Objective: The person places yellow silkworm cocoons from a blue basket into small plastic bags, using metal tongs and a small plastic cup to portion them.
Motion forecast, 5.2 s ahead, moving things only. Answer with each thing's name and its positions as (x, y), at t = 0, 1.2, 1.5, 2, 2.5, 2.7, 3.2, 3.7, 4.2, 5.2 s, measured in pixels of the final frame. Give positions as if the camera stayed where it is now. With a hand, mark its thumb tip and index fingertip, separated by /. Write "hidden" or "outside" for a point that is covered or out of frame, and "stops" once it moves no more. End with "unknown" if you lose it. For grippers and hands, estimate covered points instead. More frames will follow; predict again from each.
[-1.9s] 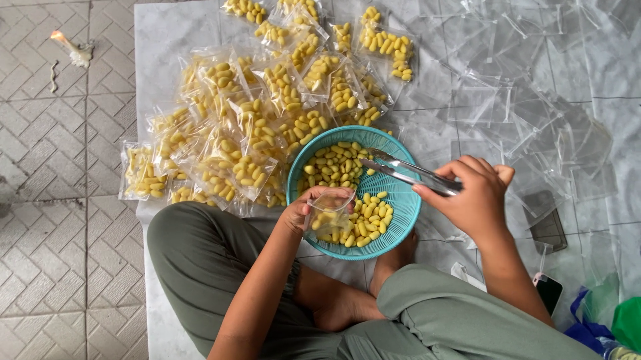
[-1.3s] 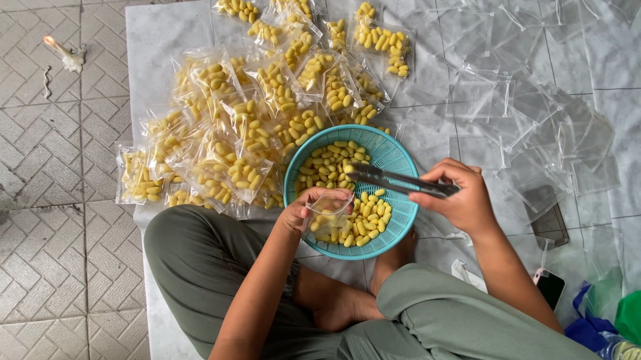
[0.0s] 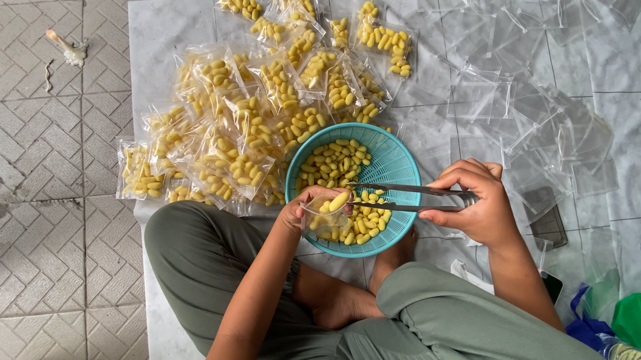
metal tongs: (411, 197) (399, 176) (380, 191) (398, 194) (380, 185) (388, 178) (399, 175) (383, 177) (395, 182) (407, 185)
right hand: (416, 216)/(429, 192) (402, 192)/(417, 177) (382, 200)/(396, 188) (405, 214)/(418, 192) (380, 194)/(396, 184) (393, 191)/(409, 184) (406, 190)/(420, 175) (379, 186)/(401, 178) (400, 198)/(411, 190) (409, 203)/(423, 189)

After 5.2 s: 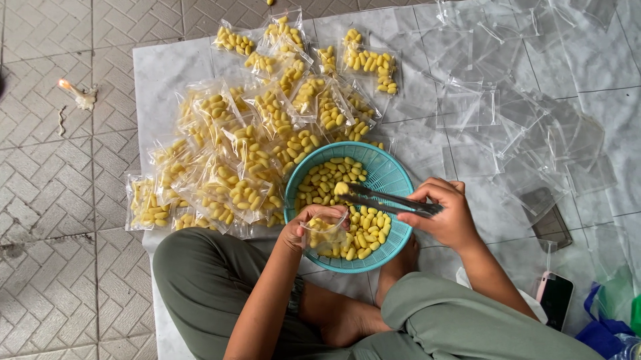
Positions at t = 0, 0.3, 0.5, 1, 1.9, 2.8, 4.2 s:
metal tongs: (391, 202) (395, 207) (403, 191) (372, 188) (398, 194) (407, 202) (407, 202)
small clear plastic bag of cocoons: (325, 232) (325, 233) (323, 234) (327, 234) (333, 230) (349, 246) (354, 244)
left hand: (299, 234)/(340, 217) (300, 235)/(341, 216) (299, 236)/(340, 216) (299, 235)/(340, 215) (315, 213)/(353, 200) (359, 236)/(362, 231) (352, 238)/(344, 238)
right hand: (395, 219)/(408, 204) (402, 226)/(415, 207) (410, 208)/(423, 195) (376, 198)/(393, 189) (402, 208)/(416, 191) (362, 231)/(367, 230) (358, 235)/(383, 236)

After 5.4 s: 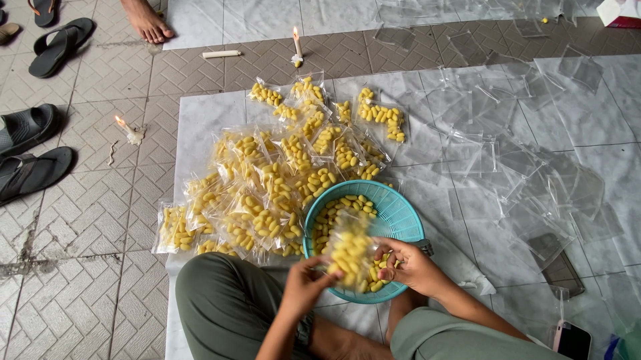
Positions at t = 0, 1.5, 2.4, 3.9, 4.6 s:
small clear plastic bag of cocoons: (351, 250) (277, 171) stops
small clear plastic bag: hidden hidden (474, 207) (370, 249) (369, 252)
left hand: (342, 275)/(340, 267) (242, 206)/(237, 199) (281, 214)/(288, 211) (390, 263)/(382, 222) (398, 281)/(387, 217)
right hand: (378, 274)/(372, 239) (507, 275)/(533, 272) (509, 189)/(483, 182) (390, 272)/(372, 250) (387, 281)/(353, 249)

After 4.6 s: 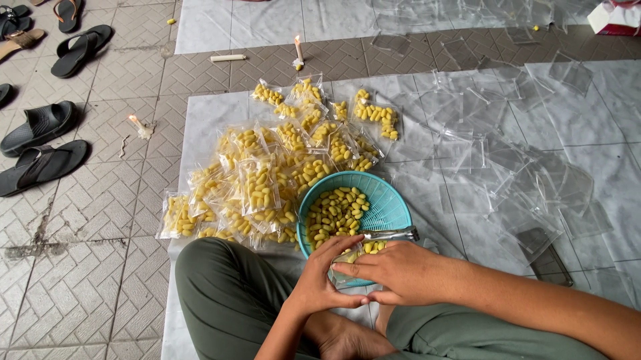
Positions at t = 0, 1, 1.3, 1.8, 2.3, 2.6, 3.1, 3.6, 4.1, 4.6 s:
small clear plastic bag: (348, 270) (347, 273) (352, 271) (356, 265) (354, 267) (353, 268) (361, 271) (334, 237) (339, 243) (332, 245)
left hand: (372, 300)/(365, 236) (370, 281)/(365, 244) (373, 281)/(369, 243) (365, 281)/(362, 256) (367, 287)/(363, 265) (369, 289)/(360, 271) (368, 287)/(367, 250) (344, 248)/(331, 220) (352, 255)/(333, 224) (343, 251)/(332, 230)
right hand: (366, 299)/(334, 267) (368, 301)/(338, 271) (368, 297)/(354, 279) (374, 305)/(337, 269) (371, 297)/(342, 262) (371, 293)/(344, 262) (374, 294)/(352, 270) (378, 256)/(365, 238) (381, 289)/(375, 282) (396, 244)/(398, 231)

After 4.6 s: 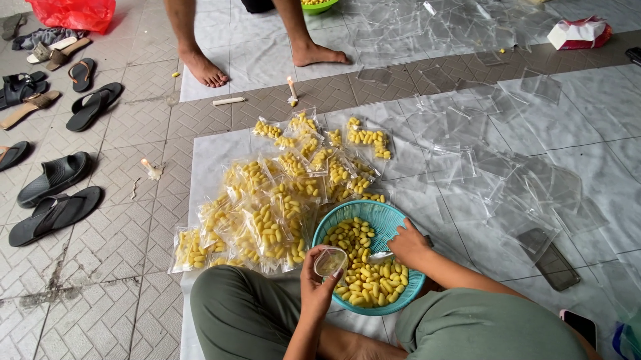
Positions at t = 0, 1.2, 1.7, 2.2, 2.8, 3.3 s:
metal tongs: (387, 255) (389, 228) (395, 209) (395, 201) (407, 201) (413, 208)
small clear plastic bag: (330, 264) (337, 263) (354, 232) (354, 234) (347, 247) (350, 247)
left hand: (341, 269)/(328, 250) (350, 272)/(327, 242) (370, 247)/(340, 208) (370, 247)/(344, 209) (357, 257)/(332, 224) (361, 257)/(337, 224)
right hand: (396, 261)/(396, 248) (390, 238)/(381, 223) (394, 224)/(388, 201) (395, 230)/(381, 206) (394, 237)/(394, 234) (396, 246)/(394, 242)

